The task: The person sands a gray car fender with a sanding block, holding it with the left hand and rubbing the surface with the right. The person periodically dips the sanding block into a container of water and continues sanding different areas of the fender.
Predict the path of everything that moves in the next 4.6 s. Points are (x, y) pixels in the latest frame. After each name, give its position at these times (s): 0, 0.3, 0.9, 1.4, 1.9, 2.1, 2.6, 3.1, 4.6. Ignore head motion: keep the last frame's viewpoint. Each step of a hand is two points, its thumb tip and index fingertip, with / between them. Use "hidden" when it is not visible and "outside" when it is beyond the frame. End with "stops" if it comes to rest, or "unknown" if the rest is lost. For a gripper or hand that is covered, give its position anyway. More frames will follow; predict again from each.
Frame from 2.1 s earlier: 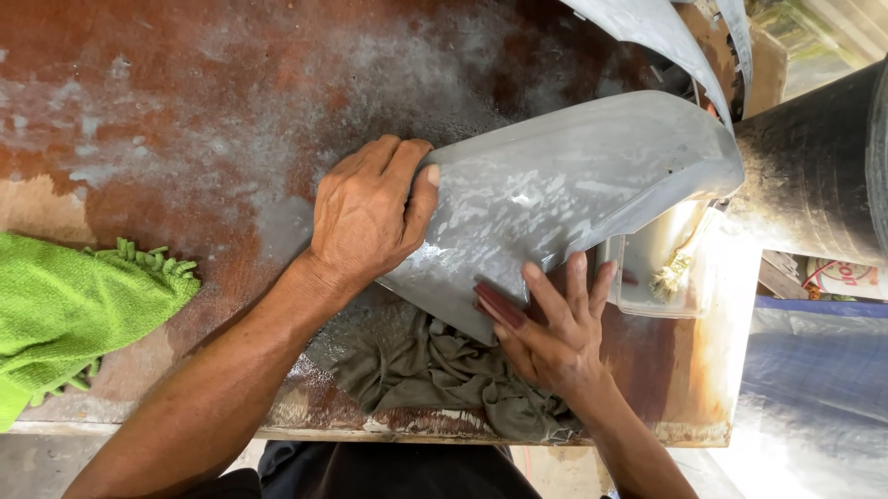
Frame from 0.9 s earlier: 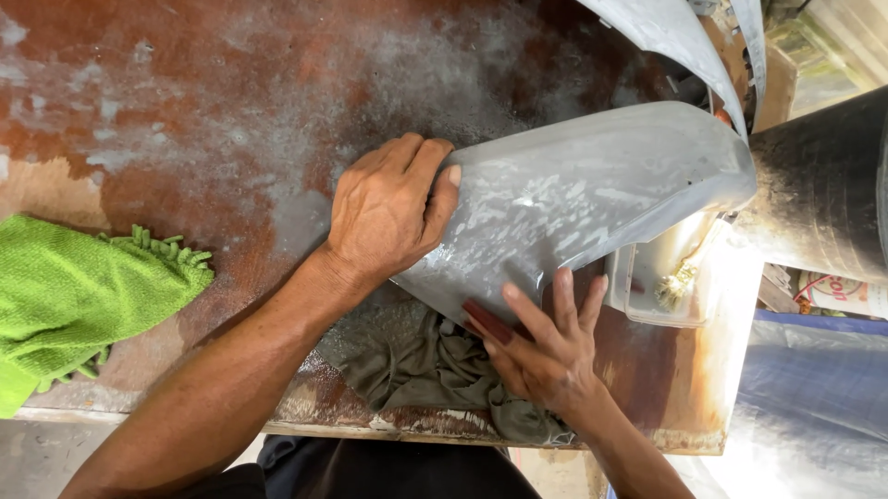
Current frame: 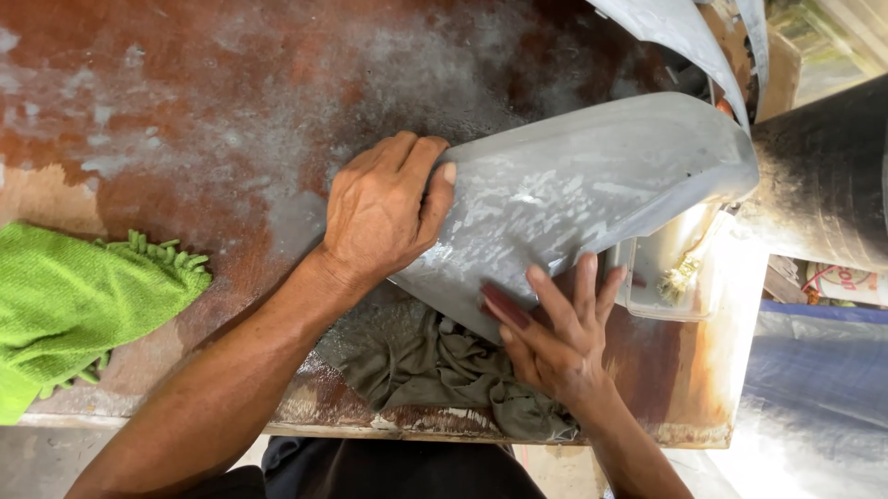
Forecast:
dark red sanding block: (506, 309) (516, 317) (528, 302) (539, 293) (545, 282) (547, 314) (553, 303) (542, 283) (508, 224)
right hand: (506, 317)/(494, 302) (515, 324)/(503, 307) (525, 308)/(512, 295) (530, 311)/(521, 289) (533, 300)/(525, 273) (535, 330)/(526, 304) (543, 316)/(534, 289) (534, 299)/(526, 276) (504, 244)/(499, 224)

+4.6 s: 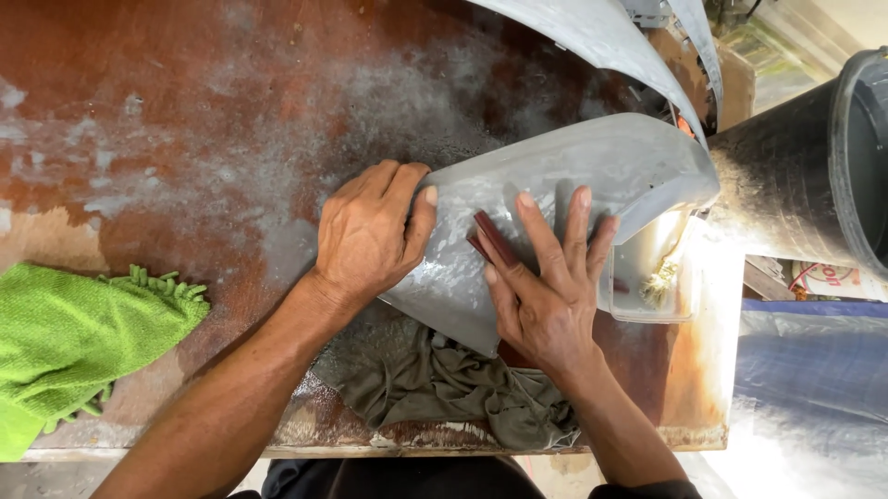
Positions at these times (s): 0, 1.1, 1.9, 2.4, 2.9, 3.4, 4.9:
dark red sanding block: (494, 243) (458, 323) (458, 336) (453, 335) (455, 342) (450, 328) (456, 323)
right hand: (491, 262)/(486, 243) (459, 338)/(450, 320) (465, 350)/(441, 328) (473, 347)/(442, 329) (477, 351)/(487, 356) (465, 342)/(476, 340) (464, 342)/(473, 342)

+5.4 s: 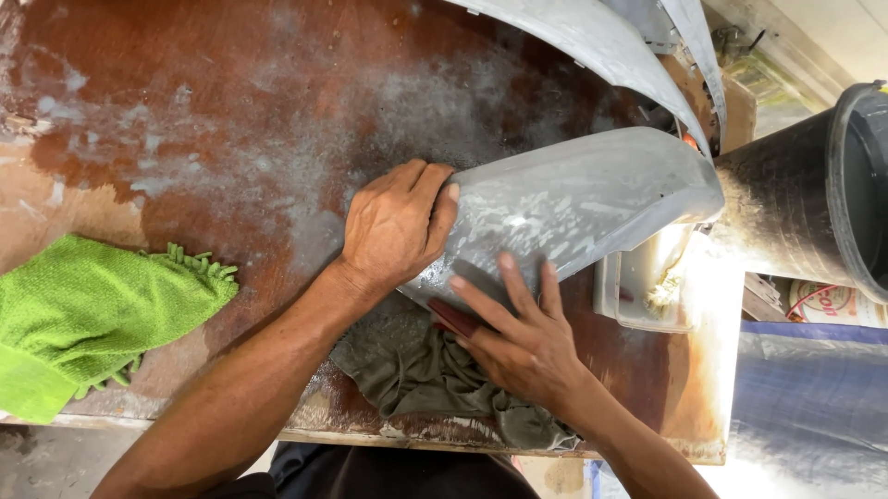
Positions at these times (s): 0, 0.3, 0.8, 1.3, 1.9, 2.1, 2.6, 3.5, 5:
gray fender panel: (549, 223) (552, 223) (550, 223) (550, 227) (548, 227) (548, 225) (549, 225) (545, 228) (576, 234)
dark red sanding block: (454, 317) (472, 330) (469, 327) (491, 318) (483, 324) (482, 278) (492, 283) (517, 290) (556, 313)
left hand: (446, 185)/(446, 176) (447, 186)/(447, 174) (449, 186)/(448, 176) (448, 185)/(446, 176) (445, 185)/(445, 175) (445, 184)/(445, 172) (444, 185)/(444, 173) (448, 187)/(444, 175) (511, 295)/(530, 192)
right hand: (461, 331)/(441, 310) (485, 347)/(470, 333) (482, 344)/(478, 338) (495, 323)/(482, 317) (486, 337)/(476, 324) (484, 296)/(479, 288) (494, 300)/(485, 286) (515, 307)/(505, 282) (548, 325)/(547, 299)

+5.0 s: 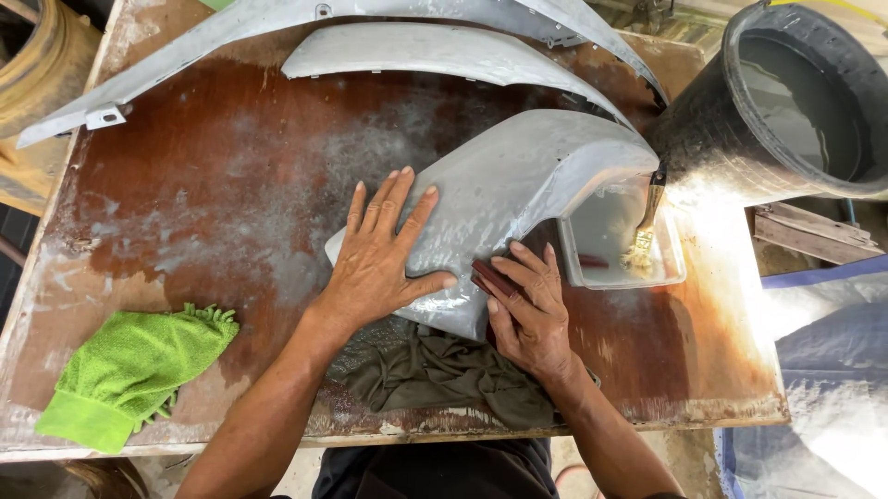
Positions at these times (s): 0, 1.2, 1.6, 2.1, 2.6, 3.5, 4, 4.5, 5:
gray fender panel: (488, 211) (490, 207) (487, 203) (488, 195) (486, 192) (465, 193) (461, 196) (461, 197) (452, 192)
dark red sanding block: (494, 283) (484, 279) (485, 277) (484, 279) (499, 270) (512, 252) (520, 241) (437, 278) (417, 280)
left hand: (457, 281)/(433, 191) (454, 260)/(435, 188) (426, 227)/(432, 187) (460, 273)/(433, 184) (464, 267)/(448, 199) (461, 272)/(449, 202) (428, 239)/(425, 190) (360, 194)/(365, 189) (356, 192)/(361, 205)
right hand: (491, 295)/(481, 273) (478, 294)/(473, 273) (479, 295)/(475, 275) (480, 295)/(473, 276) (491, 288)/(487, 273) (564, 226)/(571, 206) (513, 262)/(510, 249) (445, 298)/(429, 273) (432, 297)/(416, 283)

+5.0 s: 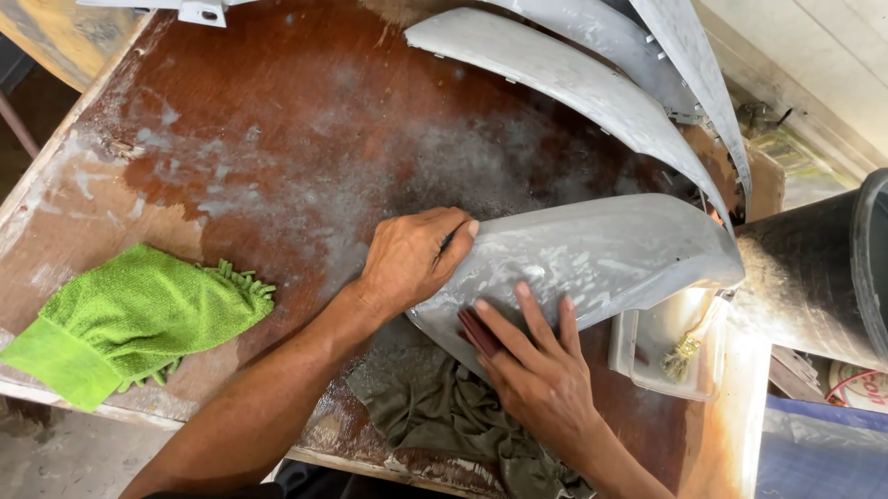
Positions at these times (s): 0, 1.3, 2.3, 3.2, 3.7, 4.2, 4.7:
dark red sanding block: (479, 334) (485, 303) (492, 287) (496, 279) (487, 274) (501, 297) (512, 312)
right hand: (486, 357)/(479, 338) (489, 325)/(486, 306) (489, 311)/(486, 287) (489, 307)/(492, 271) (486, 303)/(486, 281) (498, 324)/(500, 314) (508, 327)/(508, 305)

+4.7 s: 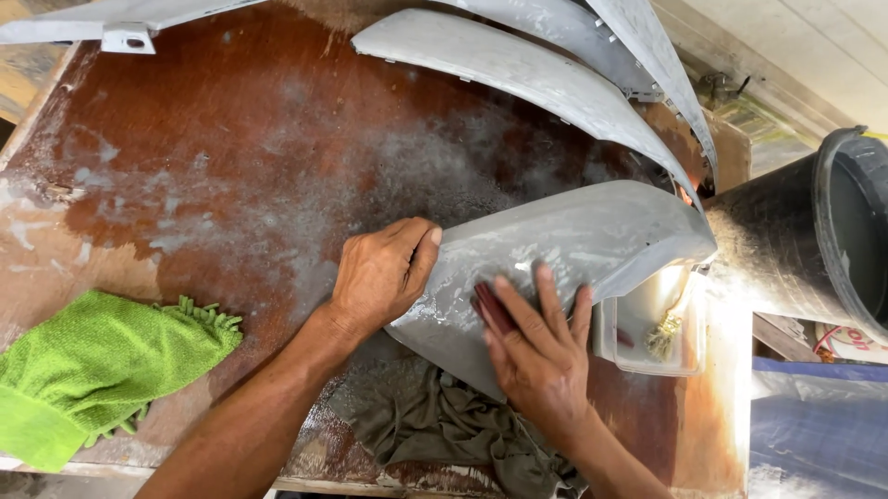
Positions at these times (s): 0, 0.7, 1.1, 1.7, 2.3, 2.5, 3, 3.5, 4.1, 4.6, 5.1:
dark red sanding block: (493, 309) (524, 310) (524, 325) (551, 296) (525, 318) (545, 300) (554, 297) (571, 298) (553, 314) (549, 313) (559, 301)
left hand: (431, 232)/(429, 242) (436, 239)/(438, 234) (440, 237)/(444, 238) (478, 241)/(474, 217) (480, 240)/(470, 219) (474, 242)/(469, 220) (472, 239)/(467, 218) (471, 237)/(465, 216) stops
right hand: (490, 325)/(487, 303) (516, 314)/(514, 302) (518, 335)/(514, 313) (539, 313)/(538, 284) (518, 334)/(519, 306) (538, 313)/(540, 288) (547, 314)/(549, 291) (558, 306)/(562, 286) (540, 324)/(552, 303) (539, 321)/(545, 303) (552, 311)/(556, 294)

